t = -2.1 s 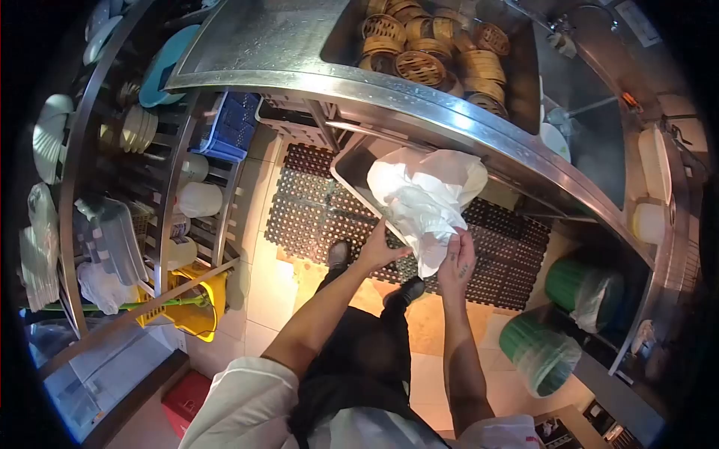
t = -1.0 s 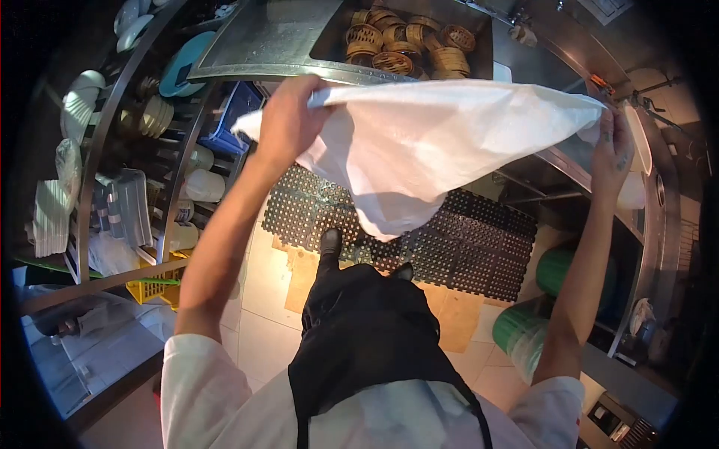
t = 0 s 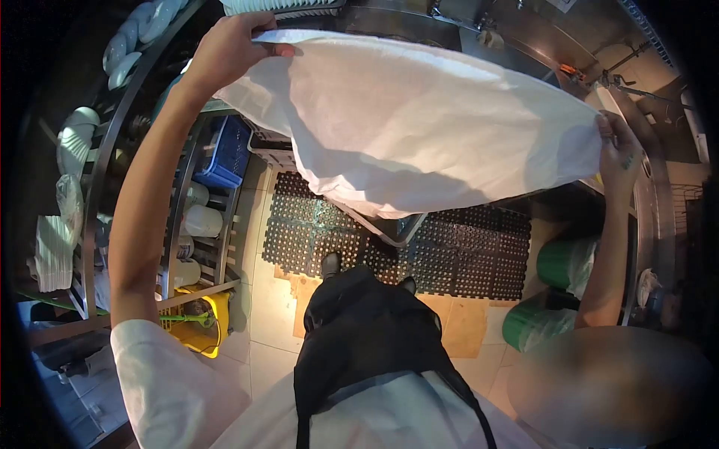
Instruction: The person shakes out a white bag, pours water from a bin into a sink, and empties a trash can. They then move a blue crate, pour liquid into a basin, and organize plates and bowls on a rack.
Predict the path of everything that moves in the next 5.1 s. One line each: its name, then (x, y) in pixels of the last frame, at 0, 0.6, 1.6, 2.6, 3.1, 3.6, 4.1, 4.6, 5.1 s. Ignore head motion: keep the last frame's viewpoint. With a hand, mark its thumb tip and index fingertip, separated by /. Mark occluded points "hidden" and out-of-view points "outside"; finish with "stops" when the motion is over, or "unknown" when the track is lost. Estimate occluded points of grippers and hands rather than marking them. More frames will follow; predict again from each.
large white bag: (416, 126) (407, 101) (442, 41) hidden hidden (682, 207) (674, 172) (668, 177) (663, 184)
left hand: (278, 47)/(264, 28) (273, 17)/(250, 4) (251, 19)/(264, 20) unknown
right hand: (598, 115)/(601, 112) (621, 115)/(617, 120) (574, 95)/(556, 97) unknown

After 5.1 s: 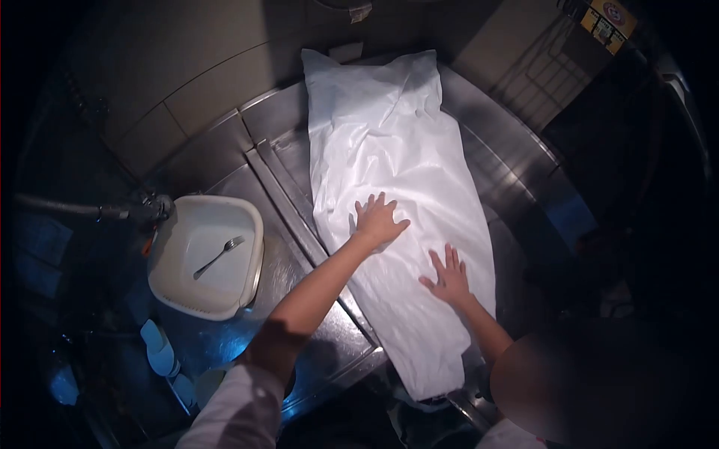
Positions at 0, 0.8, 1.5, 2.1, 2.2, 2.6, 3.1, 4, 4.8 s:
large white bag: (399, 219) (366, 130) stops
gray plastic bin: (217, 442) (217, 442) (217, 442) (217, 442) (217, 442) (206, 439) (214, 434) outside hidden
left hand: (408, 226)/(391, 203) outside outside outside outside outside/(173, 446) (179, 422)/(180, 423) outside outside
right hand: (422, 279)/(434, 251) outside outside outside outside (230, 448)/(240, 443) (238, 444)/(242, 442) unknown

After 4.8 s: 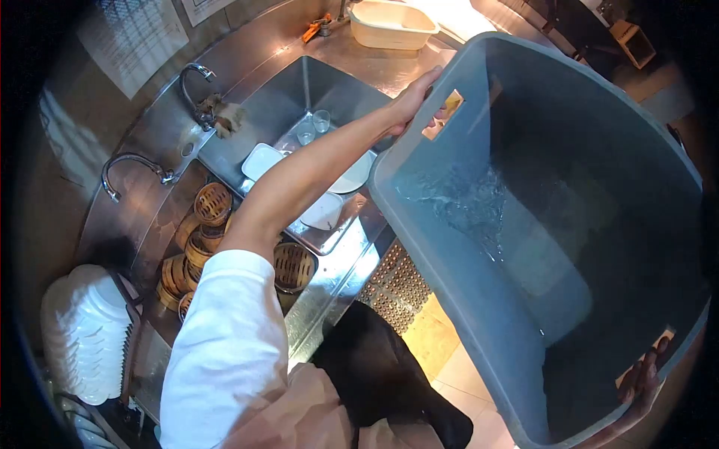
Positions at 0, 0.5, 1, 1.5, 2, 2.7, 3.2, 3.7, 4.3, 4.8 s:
gray plastic bin: (539, 241) (489, 176) (490, 156) (483, 146) (429, 133) (417, 179) (488, 175) (554, 262) (486, 329) (415, 420)
left hand: (440, 69)/(451, 103) (366, 70)/(390, 93) (358, 78)/(382, 100) (347, 92)/(356, 114) (322, 158)/(316, 140) (304, 146)/(303, 141) (302, 115)/(301, 112) (555, 180)/(545, 164) (445, 338)/(433, 328) outside
right hand: (655, 363)/(662, 339) (652, 287)/(664, 245) (586, 252)/(622, 209) (444, 307)/(501, 264) (336, 333)/(362, 271) (352, 370)/(380, 332) (484, 401)/(525, 368) (585, 355)/(590, 342) (545, 313)/(543, 315) (450, 363)/(446, 356)

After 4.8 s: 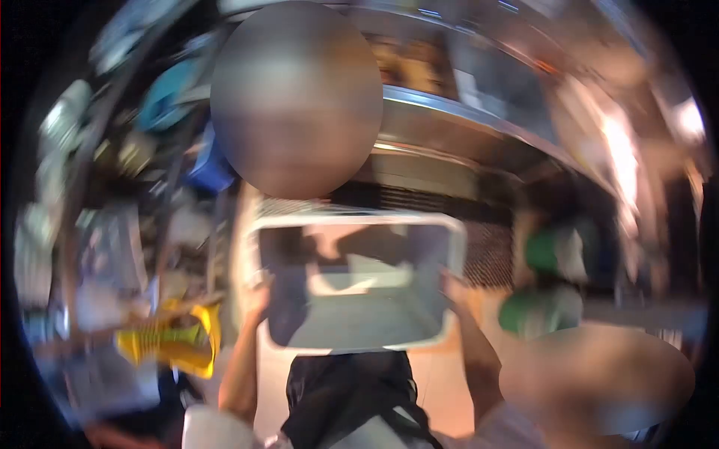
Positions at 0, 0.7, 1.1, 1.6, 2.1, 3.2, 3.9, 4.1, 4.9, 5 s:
gray plastic bin: (357, 281) (323, 282) (340, 287) (344, 295) (343, 294) (343, 228) (326, 220) stops
left hand: (269, 279)/(269, 282) (243, 290)/(242, 305) (256, 286)/(256, 293) (247, 303)/(250, 311) (251, 298)/(250, 302) (338, 249)/(329, 241) (411, 289)/(409, 291) (447, 282)/(443, 282) (520, 232)/(516, 234) (523, 232)/(519, 235)
right hand: (444, 272)/(440, 272) (422, 270)/(425, 268) (439, 277)/(439, 283) (425, 274)/(424, 282) (422, 270)/(422, 277) (400, 249)/(408, 242) (488, 318)/(486, 319) (526, 295)/(525, 296) (576, 249)/(579, 250) (576, 253)/(578, 254)

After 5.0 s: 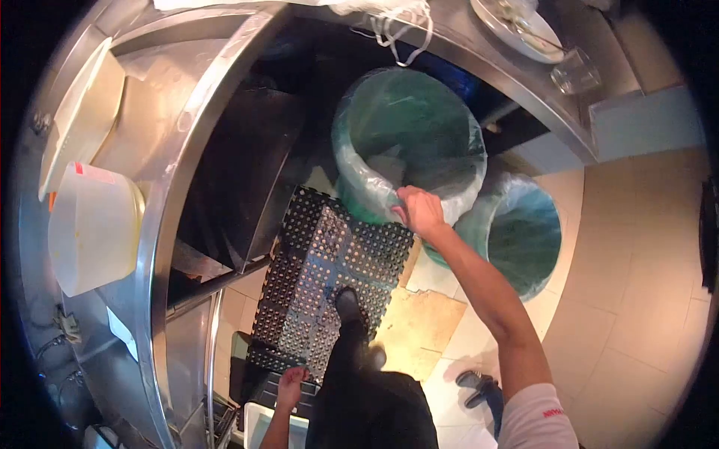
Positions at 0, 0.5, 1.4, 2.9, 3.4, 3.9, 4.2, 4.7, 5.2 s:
green trash can with liner: (409, 148) (390, 299) (442, 362) (451, 357) (456, 360) (457, 364) (458, 354) (452, 342) (442, 348)
blue solid plastic crate: (455, 79) (455, 79) (438, 89) (432, 125) (428, 202) (390, 230) (364, 189) (376, 122) (370, 129)
left hand: (302, 371)/(305, 372) (301, 289)/(305, 293) (422, 61)/(416, 40) (437, 141)/(436, 120) (447, 214)/(436, 200) (385, 291)/(373, 290) (378, 261)/(373, 257) (392, 186)/(380, 185) (368, 171)/(362, 174)
right hand: (398, 212)/(403, 204) (405, 385)/(409, 381) (392, 402)/(402, 397) (414, 390)/(418, 390) (424, 383)/(432, 387) (428, 388)/(436, 393) (423, 378)/(429, 378) (414, 357)/(421, 349) (395, 374)/(401, 368)

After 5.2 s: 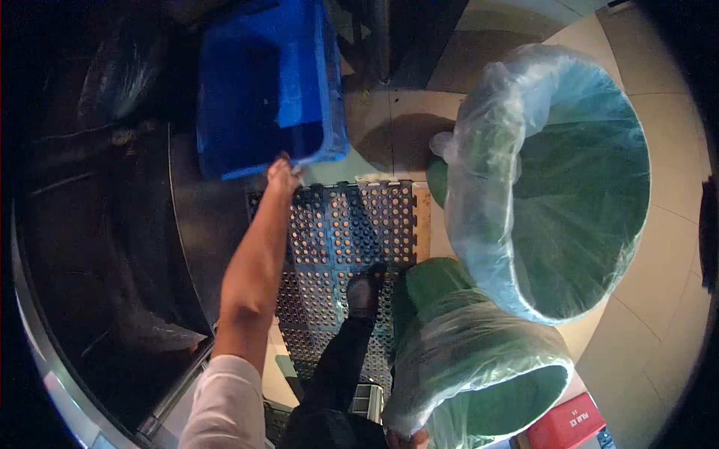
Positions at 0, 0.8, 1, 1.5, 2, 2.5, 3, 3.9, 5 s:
gray plastic bin: (365, 402) (365, 402) (365, 402) (365, 402) (352, 415) (353, 416) (340, 397) (276, 205) (274, 36)
green trash can with liner: (477, 365) (474, 366) (466, 375) (454, 410) (411, 416) (411, 416) (411, 416) (411, 416) (493, 369)
blue solid plastic crate: (270, 90) (298, 41) stops
left hand: (285, 150)/(287, 153) (298, 272)/(300, 275) (308, 391)/(313, 392) outside outside outside (353, 437)/(353, 436) (270, 337)/(280, 345) (240, 27)/(237, 23)
right hand: (393, 433)/(404, 421) (396, 430)/(407, 418) (397, 436)/(406, 424) outside (347, 429)/(342, 419) (348, 436)/(343, 432) (331, 442)/(324, 435) (170, 76)/(167, 58) (398, 432)/(443, 424)

